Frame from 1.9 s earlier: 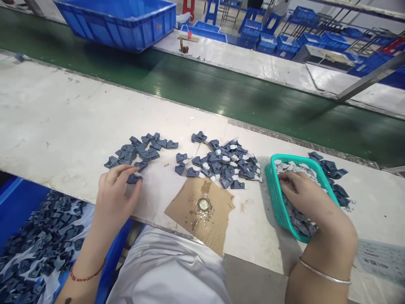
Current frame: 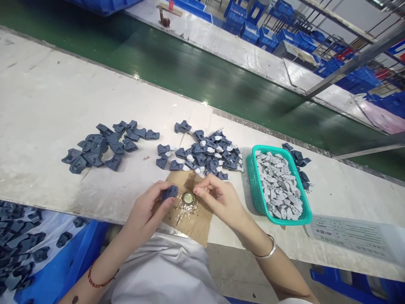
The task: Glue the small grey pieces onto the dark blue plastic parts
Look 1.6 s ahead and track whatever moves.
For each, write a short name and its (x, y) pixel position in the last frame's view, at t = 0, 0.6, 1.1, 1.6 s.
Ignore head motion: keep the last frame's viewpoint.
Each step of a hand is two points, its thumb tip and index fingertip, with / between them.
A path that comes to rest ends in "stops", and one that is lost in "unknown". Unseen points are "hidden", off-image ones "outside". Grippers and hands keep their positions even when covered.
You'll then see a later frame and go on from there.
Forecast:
small grey piece: (196, 190) (190, 192) (185, 193) (183, 194)
left hand: (170, 198)/(176, 191) (173, 198)/(176, 190) (177, 202)/(179, 194) (177, 203)/(181, 197)
right hand: (194, 189)/(198, 194) (187, 194)/(193, 203) (189, 188)/(193, 194) (184, 191)/(187, 198)

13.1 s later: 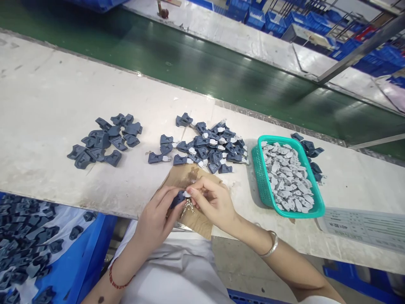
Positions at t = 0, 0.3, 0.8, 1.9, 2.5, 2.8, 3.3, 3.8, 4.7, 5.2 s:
dark blue plastic part: (179, 198) (177, 202) (186, 210) (177, 160) hidden hidden hidden hidden hidden hidden
dark blue plastic part: hidden hidden hidden hidden hidden (84, 158) (41, 174) (116, 178) (174, 187) (162, 189)
small grey piece: hidden hidden hidden hidden hidden hidden (214, 182) (211, 182) (205, 181) hidden
left hand: (179, 202)/(185, 195) (178, 205)/(185, 195) (192, 211)/(194, 210) (189, 166)/(183, 137) (145, 157)/(138, 131) (103, 174)/(95, 151) (60, 176)/(56, 165) (125, 177)/(118, 167) (177, 193)/(176, 183) (170, 192)/(175, 177)
right hand: (187, 190)/(191, 200) (184, 195)/(188, 205) (178, 220)/(178, 186) (261, 164)/(259, 160) unknown

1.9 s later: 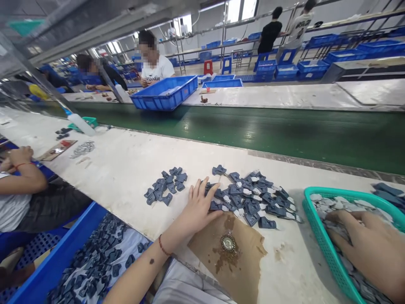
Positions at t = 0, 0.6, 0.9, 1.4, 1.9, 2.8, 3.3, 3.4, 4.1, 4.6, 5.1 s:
dark blue plastic part: hidden hidden (155, 196) (134, 204) (172, 214) (211, 231) (202, 230) (200, 230) (202, 228) (215, 241) (213, 235)
small grey piece: hidden hidden hidden (248, 234) (246, 232) (241, 231) hidden hidden hidden (237, 239) (238, 237)
left hand: (225, 212)/(220, 185) (190, 199)/(187, 179) (162, 209)/(161, 192) (141, 207)/(141, 199) (178, 214)/(173, 205) (214, 238)/(214, 228) (208, 235)/(212, 221) (206, 233)/(212, 221) (206, 235)/(210, 224) (217, 248)/(222, 236) (215, 245)/(219, 230)

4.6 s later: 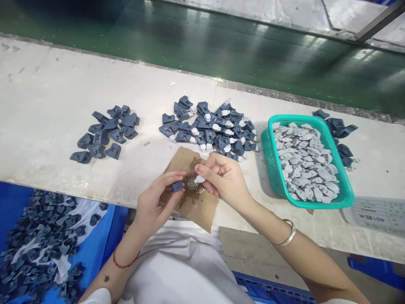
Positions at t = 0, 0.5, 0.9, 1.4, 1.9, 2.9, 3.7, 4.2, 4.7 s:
dark blue plastic part: (177, 186) (174, 181) (234, 139) (375, 123) hidden hidden hidden hidden hidden
small grey piece: (199, 179) (200, 177) (194, 188) (199, 189) (205, 182) (200, 175) (191, 182) (190, 183) (187, 191)
dark blue plastic part: (113, 151) (113, 151) (113, 151) (113, 151) (97, 147) (179, 185) (185, 190) (183, 190) (182, 193)
left hand: (179, 191)/(184, 180) (177, 189)/(180, 174) (238, 146)/(245, 138) (395, 120)/(381, 125) (116, 146)/(113, 134) (177, 189)/(184, 176) (183, 191)/(190, 181) (182, 191)/(189, 184) (181, 195)/(189, 193)
right hand: (194, 166)/(209, 178) (196, 163)/(210, 177) (184, 180)/(200, 188) (193, 183)/(206, 188) (200, 169)/(212, 180) (197, 161)/(210, 177) (187, 171)/(201, 186) (188, 174)/(198, 188) (181, 184)/(189, 193)

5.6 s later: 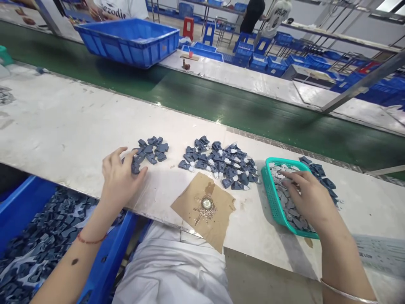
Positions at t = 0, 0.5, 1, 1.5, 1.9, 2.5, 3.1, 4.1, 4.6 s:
dark blue plastic part: (135, 166) (120, 176) (171, 192) (187, 201) (192, 202) (188, 201) (187, 202) (200, 211) (202, 211)
small grey piece: hidden (252, 175) (220, 188) (219, 192) (217, 196) hidden hidden (207, 205) (206, 208)
left hand: (147, 167)/(140, 152) (129, 178)/(128, 172) (178, 194)/(174, 187) (194, 201)/(186, 198) (195, 205)/(193, 200) (193, 202)/(195, 198) (190, 203)/(197, 204) (205, 213)/(203, 221) (204, 212)/(204, 221)
right hand: (282, 179)/(275, 175) (256, 172)/(247, 171) (219, 193)/(215, 183) (219, 193)/(218, 191) (215, 193)/(216, 197) (206, 198)/(217, 210) (207, 196)/(215, 206) (206, 199)/(206, 207) (205, 201)/(207, 211)

